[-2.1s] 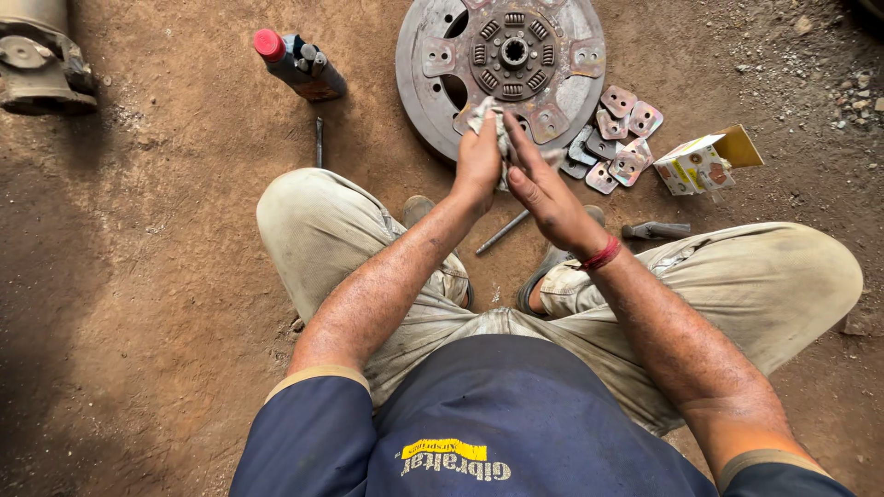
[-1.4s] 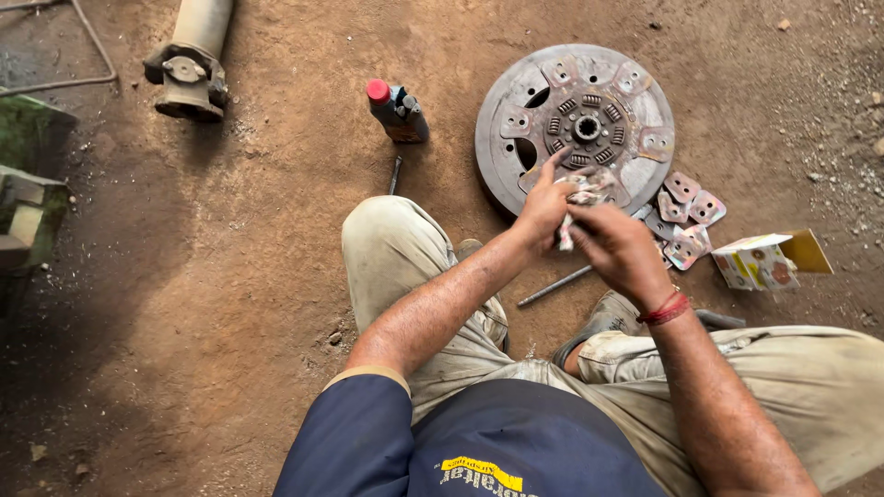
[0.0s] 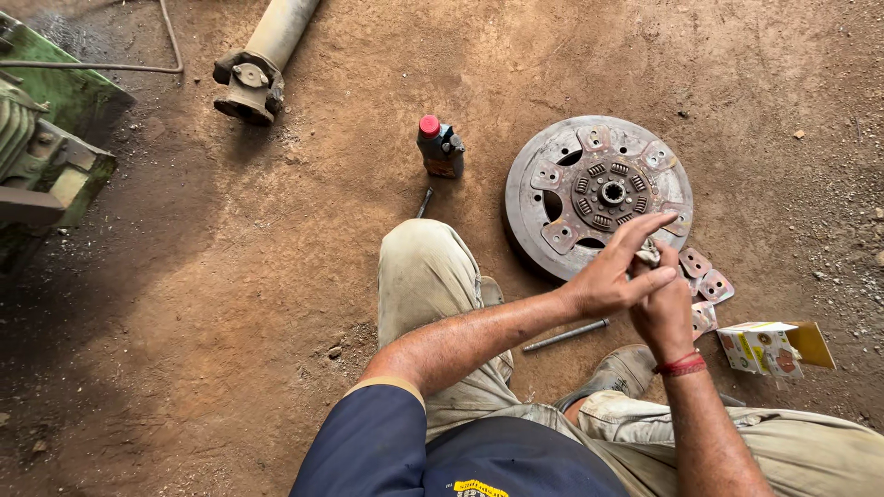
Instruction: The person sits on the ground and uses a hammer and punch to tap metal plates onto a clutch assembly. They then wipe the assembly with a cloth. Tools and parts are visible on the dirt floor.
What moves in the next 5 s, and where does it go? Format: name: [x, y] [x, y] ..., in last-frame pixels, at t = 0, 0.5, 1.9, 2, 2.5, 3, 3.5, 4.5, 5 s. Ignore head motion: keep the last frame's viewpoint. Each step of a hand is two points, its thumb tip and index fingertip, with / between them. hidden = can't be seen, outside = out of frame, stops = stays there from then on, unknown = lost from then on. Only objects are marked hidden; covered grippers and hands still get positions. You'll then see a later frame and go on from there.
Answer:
left hand: [669, 277]/[669, 215] [651, 264]/[654, 241] [637, 261]/[641, 254] [639, 261]/[641, 253] [640, 263]/[635, 255] [630, 251]/[631, 248] [630, 244]/[638, 236] [635, 251]/[636, 242] [627, 255]/[646, 240]
right hand: [631, 265]/[644, 247] [668, 256]/[656, 246] [639, 259]/[640, 253] [639, 260]/[641, 253] [634, 262]/[639, 256] [639, 262]/[637, 250] [639, 260]/[656, 239] [645, 260]/[655, 242] [668, 266]/[669, 237]

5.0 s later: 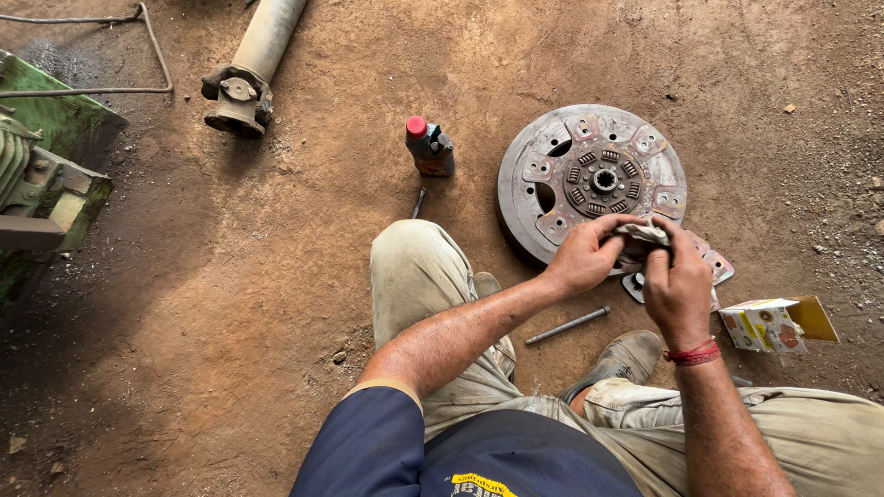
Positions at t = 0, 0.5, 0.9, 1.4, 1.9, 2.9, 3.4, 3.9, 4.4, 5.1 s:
dirty white cloth rag: [641, 236] [626, 237] [661, 235] [619, 236] [622, 263] [623, 253] [620, 255] [630, 243] [642, 284] [628, 266]
left hand: [620, 238]/[638, 222] [626, 230]/[618, 183] [631, 227]/[624, 186] [608, 225]/[626, 216] [622, 250]/[630, 267] [608, 233]/[637, 235] [622, 241]/[626, 236] [630, 244]/[641, 248] [651, 295]/[646, 296] [616, 252]/[632, 252]
right hand: [660, 247]/[660, 218] [628, 246]/[634, 232] [681, 230]/[670, 222] [660, 242]/[662, 225] [611, 277]/[652, 225] [612, 268]/[637, 243] [624, 259]/[637, 260] [634, 256]/[640, 254] [625, 276]/[670, 221] [622, 265]/[646, 239]

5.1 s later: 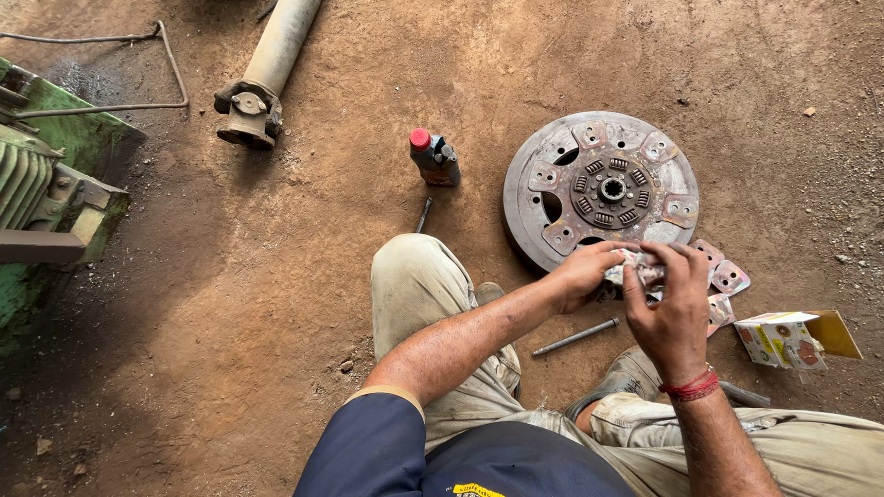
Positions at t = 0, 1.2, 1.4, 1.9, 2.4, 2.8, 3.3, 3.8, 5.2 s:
dirty white cloth rag: [634, 268] [622, 264] [622, 265] [620, 270] [619, 270] [618, 270] [619, 265] [623, 269] [552, 242]
left hand: [623, 254]/[639, 254] [616, 240]/[632, 259] [618, 239]/[632, 260] [620, 240]/[632, 260] [618, 243]/[633, 259] [617, 243]/[632, 259] [613, 233]/[641, 249] [617, 238]/[649, 253] [529, 251]/[509, 215]
right hand: [626, 267]/[650, 241] [603, 283]/[620, 260] [602, 283]/[619, 261] [602, 283]/[619, 262] [602, 284]/[618, 263] [603, 284]/[619, 263] [601, 283]/[621, 255] [604, 283]/[625, 252] [546, 244]/[542, 231]

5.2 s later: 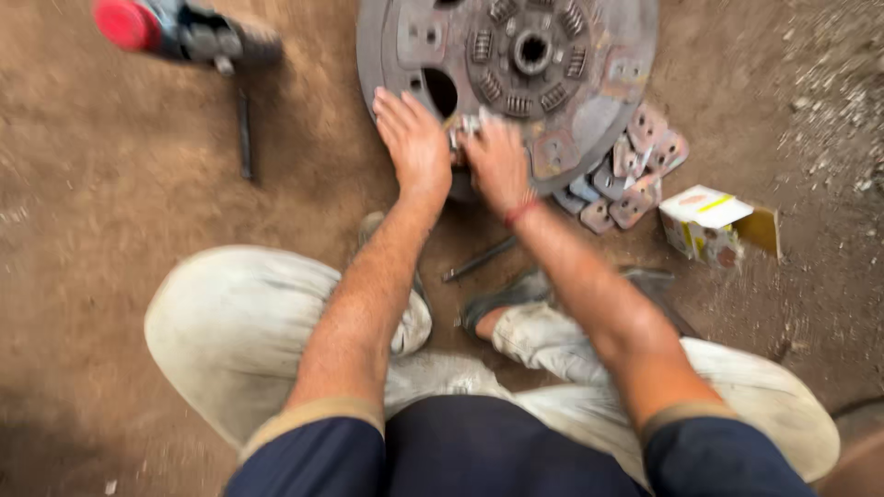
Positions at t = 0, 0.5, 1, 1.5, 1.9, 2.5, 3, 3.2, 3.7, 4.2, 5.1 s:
dirty white cloth rag: [470, 128] [447, 70] [563, 71] [674, 72] [501, 119] [536, 45] [549, 11] outside [578, 24] outside outside
left hand: [435, 122]/[392, 74] [453, 142]/[398, 80] [441, 140]/[391, 82] [455, 151]/[400, 87] [451, 139]/[401, 81] [455, 148]/[401, 83] [448, 134]/[399, 80] [441, 134]/[396, 83] [459, 153]/[404, 90] [464, 157]/[407, 92] [465, 148]/[406, 83]
right hand: [460, 131]/[453, 110] [452, 98]/[449, 86] [451, 45]/[450, 38] [691, 45]/[699, 41] [506, 131]/[501, 128] [516, 95]/[507, 88] unknown

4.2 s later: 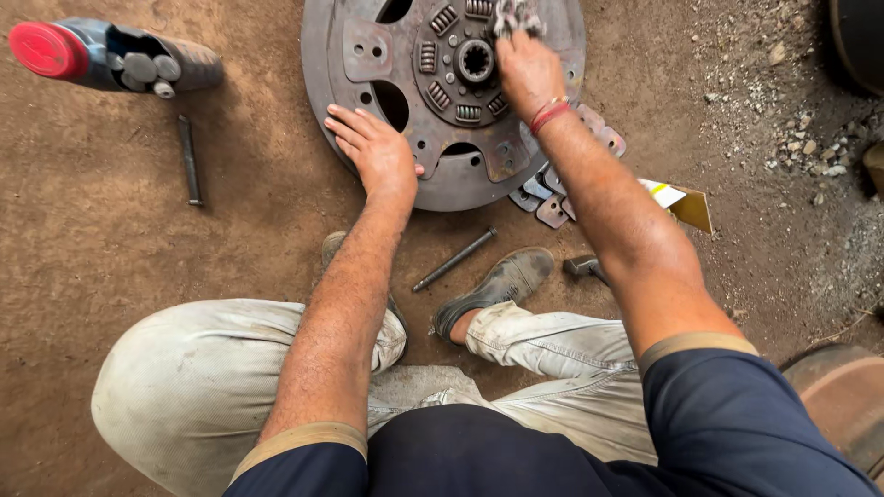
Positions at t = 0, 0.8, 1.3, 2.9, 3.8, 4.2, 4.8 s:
dirty white cloth rag: [515, 19] [481, 0] outside hidden outside [451, 34] [446, 45]
right hand: [511, 56]/[509, 52] [494, 16]/[503, 1] [494, 14]/outside unknown

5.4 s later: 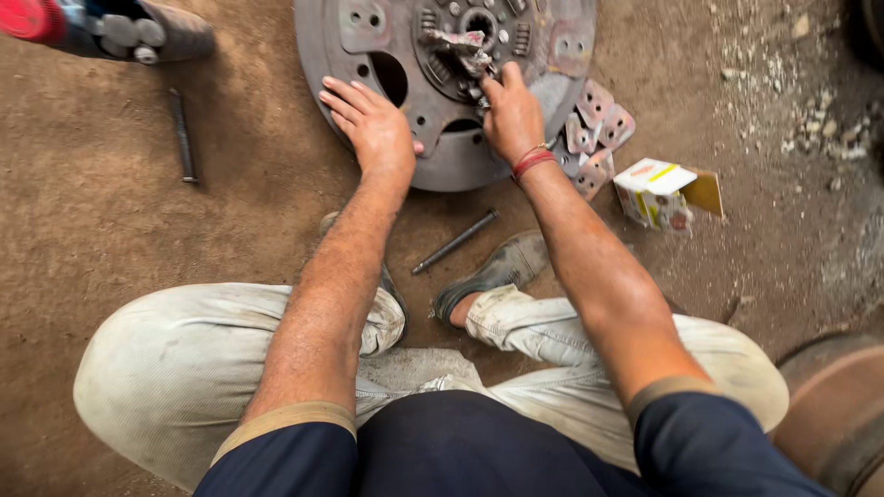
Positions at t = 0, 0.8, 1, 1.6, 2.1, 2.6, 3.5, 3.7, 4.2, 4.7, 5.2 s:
dirty white cloth rag: [468, 55] [483, 72] [472, 55] [492, 38] [513, 47] outside [480, 113] [569, 53] [565, 58] [580, 25] [593, 9]
right hand: [490, 110]/[479, 83] [476, 108]/[477, 96] [461, 98]/[465, 84] [511, 70]/[512, 56] [536, 58]/[534, 54] [519, 52]/[525, 30] [486, 142]/[490, 138] [539, 89]/[547, 86] [540, 61]/[555, 44] [558, 31]/[571, 32] [577, 33]/[592, 35]

